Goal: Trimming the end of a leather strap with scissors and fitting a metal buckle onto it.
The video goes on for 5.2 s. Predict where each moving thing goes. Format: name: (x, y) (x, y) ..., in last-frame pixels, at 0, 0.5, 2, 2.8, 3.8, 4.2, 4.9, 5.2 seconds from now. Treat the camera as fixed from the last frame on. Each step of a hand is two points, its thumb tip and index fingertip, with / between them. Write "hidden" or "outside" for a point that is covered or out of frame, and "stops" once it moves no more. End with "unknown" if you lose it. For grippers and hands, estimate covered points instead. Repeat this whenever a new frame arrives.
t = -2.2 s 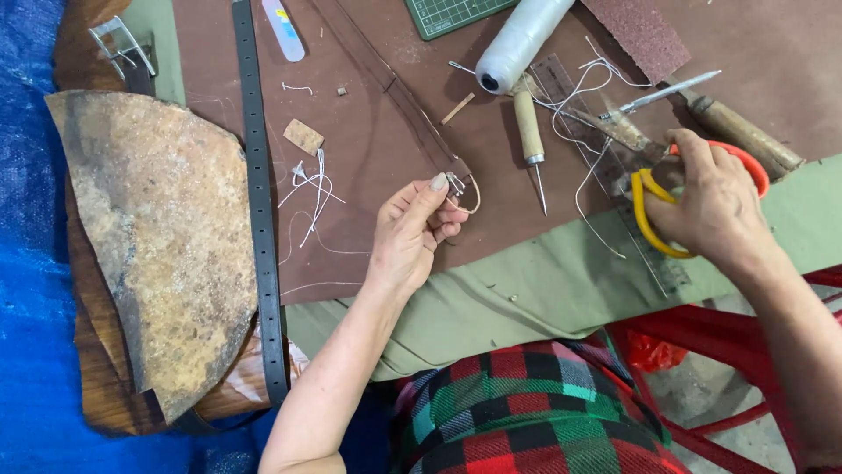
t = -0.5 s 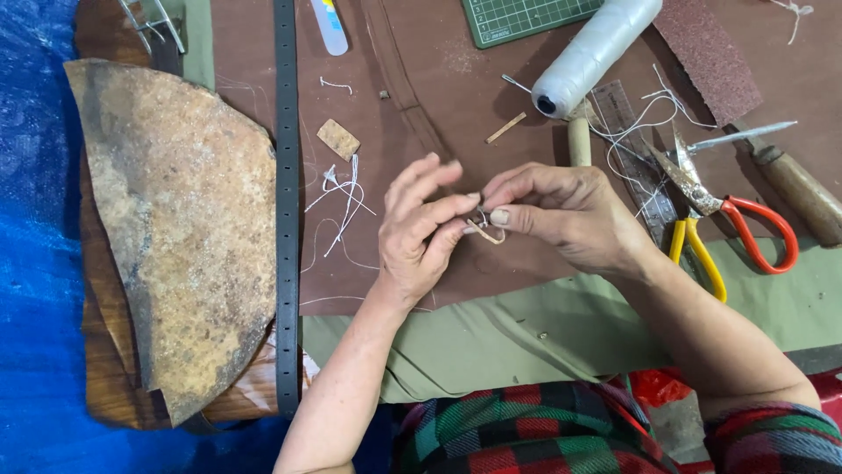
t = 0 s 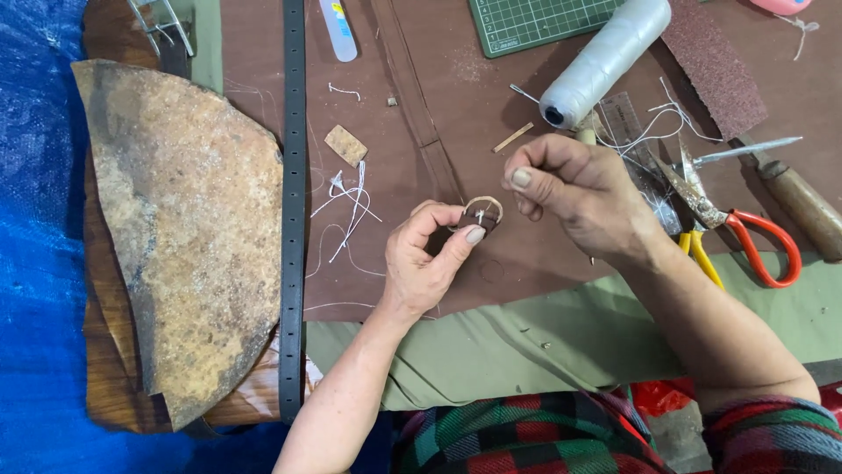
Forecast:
brown leather strap with buckle loop: (429, 142) (419, 140) (432, 114) (429, 114) (434, 113) (429, 118) stops
left hand: (476, 233)/(469, 221) (477, 225)/(467, 215) (472, 233)/(481, 229) (475, 239)/(484, 238) (478, 236)/(485, 239) (486, 235)/(495, 237) stops
right hand: (512, 173)/(511, 182) (497, 203)/(485, 196) (508, 222)/(486, 216) (502, 212)/(497, 213) (508, 237)/(491, 208) (519, 253)/(493, 224) (516, 249)/(491, 222) (515, 244)/(488, 220)

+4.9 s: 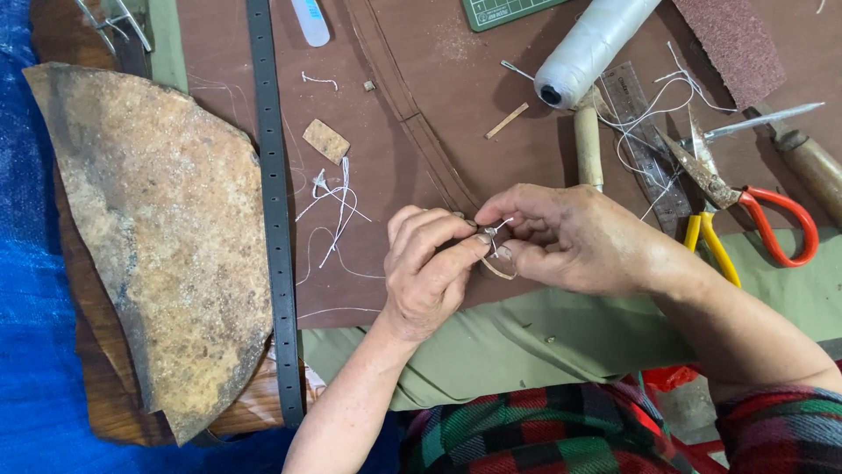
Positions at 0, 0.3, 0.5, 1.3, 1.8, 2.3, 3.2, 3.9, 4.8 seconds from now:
brown leather strap with buckle loop: (409, 117) (405, 119) (403, 120) (418, 126) (408, 149) (405, 156) stops
left hand: (477, 243)/(489, 245) (478, 242)/(488, 246) (478, 243)/(489, 246) (476, 245)/(468, 225) (481, 238)/(471, 221) (480, 237)/(472, 225) (468, 230)/(468, 216) (456, 224)/(456, 208) (465, 228)/(459, 219)
right hand: (513, 255)/(484, 225) (511, 248)/(481, 224) (514, 244)/(480, 221) (497, 257)/(473, 229) (507, 196)/(493, 185) (503, 202)/(489, 195) (495, 196)/(489, 189) (480, 208)/(469, 195) (475, 216)/(471, 195)

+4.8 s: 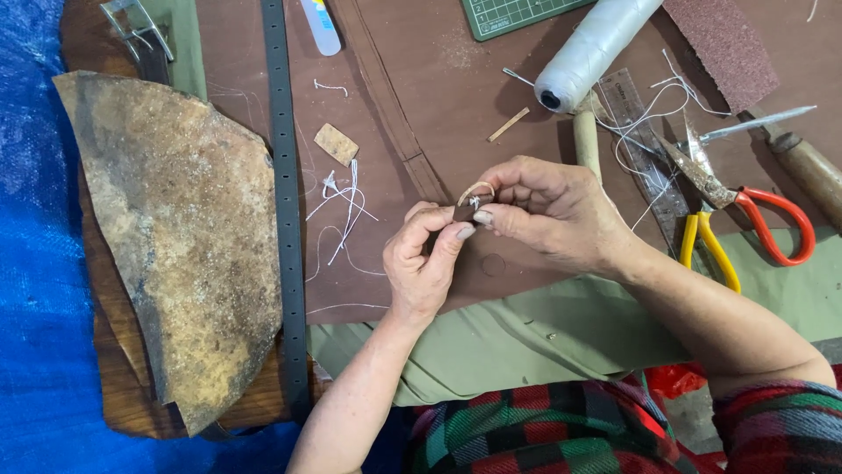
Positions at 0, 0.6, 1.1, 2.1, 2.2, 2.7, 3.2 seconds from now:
left hand: (469, 224)/(463, 216) (473, 223)/(461, 208) (479, 226)/(466, 210) (480, 227)/(463, 214) (476, 226)/(459, 211) (449, 220)/(457, 207) (444, 217)/(453, 195)
right hand: (479, 211)/(474, 191) (488, 201)/(482, 186) (483, 205)/(477, 203) (494, 203)/(487, 202) (497, 203)/(487, 195) (483, 209)/(473, 194) (482, 221)/(471, 202)

